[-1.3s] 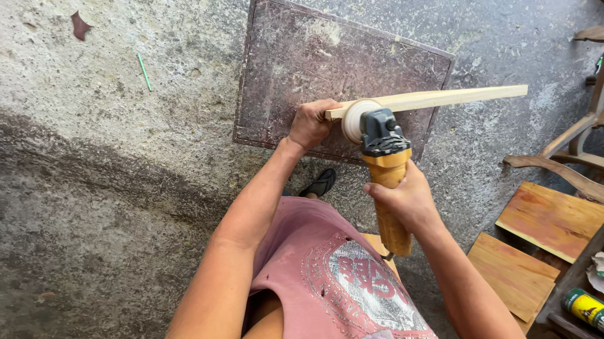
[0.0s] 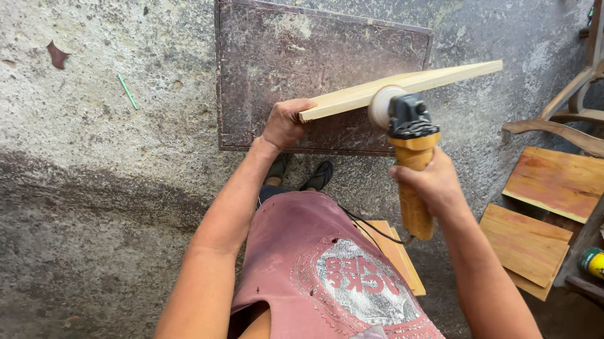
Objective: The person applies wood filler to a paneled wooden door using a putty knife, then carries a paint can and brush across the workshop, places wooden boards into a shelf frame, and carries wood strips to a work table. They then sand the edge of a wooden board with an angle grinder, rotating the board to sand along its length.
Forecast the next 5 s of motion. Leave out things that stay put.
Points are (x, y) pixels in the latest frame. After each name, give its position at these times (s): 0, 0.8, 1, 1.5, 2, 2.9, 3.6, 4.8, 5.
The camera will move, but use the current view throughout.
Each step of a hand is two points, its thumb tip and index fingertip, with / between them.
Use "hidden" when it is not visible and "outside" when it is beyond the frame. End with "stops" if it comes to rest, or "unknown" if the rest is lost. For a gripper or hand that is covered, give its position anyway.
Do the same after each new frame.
pale wooden board: (401, 87) (401, 88) (399, 92) (396, 92) (399, 93) (398, 89) (403, 90) (390, 95) (466, 101)
yellow angle grinder: (413, 158) (352, 163) (383, 158) (450, 148) (384, 165) (496, 136) (415, 155) (530, 240) (540, 244)
left hand: (309, 111)/(317, 105) (322, 121)/(326, 105) (314, 121)/(326, 108) (309, 118)/(321, 106) (309, 119)/(322, 105) (305, 112)/(323, 102) (332, 107)/(334, 106) (440, 101)/(434, 102) (415, 97)/(418, 88)
right hand: (393, 171)/(406, 150) (341, 185)/(357, 153) (364, 178)/(380, 153) (431, 158)/(443, 143) (369, 183)/(384, 156) (477, 142)/(485, 133) (401, 173)/(418, 149) (505, 235)/(520, 227) (510, 243)/(527, 232)

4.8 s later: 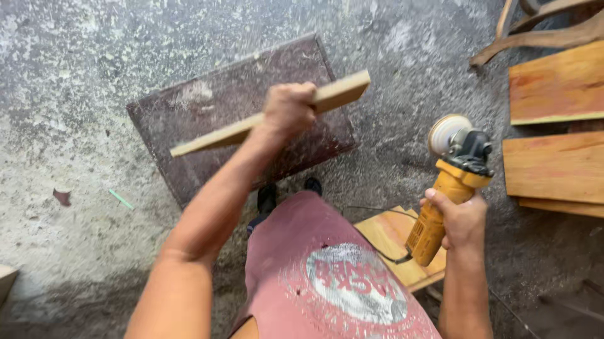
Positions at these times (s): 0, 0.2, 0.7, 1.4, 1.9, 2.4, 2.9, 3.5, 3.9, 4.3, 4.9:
pale wooden board: (264, 121) (312, 98) (302, 113) (301, 114) (298, 115) (302, 113) (301, 111) (299, 121) (297, 124) (294, 140) (296, 104)
yellow angle grinder: (455, 186) (454, 188) (293, 192) (347, 166) (270, 190) (353, 156) (396, 129) (360, 157) (440, 144) (455, 201) (468, 234)
left hand: (310, 103)/(306, 106) (267, 118)/(264, 110) (249, 152)/(242, 136) (246, 145)/(246, 134) (250, 151)/(245, 136) (242, 144)/(246, 132) (239, 147)/(244, 135) (238, 148)/(243, 138) (234, 150)/(241, 139) (230, 149)/(227, 141) (302, 94)/(299, 85)
right hand: (428, 192)/(443, 177) (425, 201)/(441, 182) (280, 219)/(294, 186) (326, 184)/(340, 163) (263, 216)/(274, 177) (335, 175)/(347, 154) (379, 144)/(388, 127) (347, 174)/(358, 147) (419, 151)/(428, 143) (432, 204)/(446, 190) (441, 235)/(461, 221)

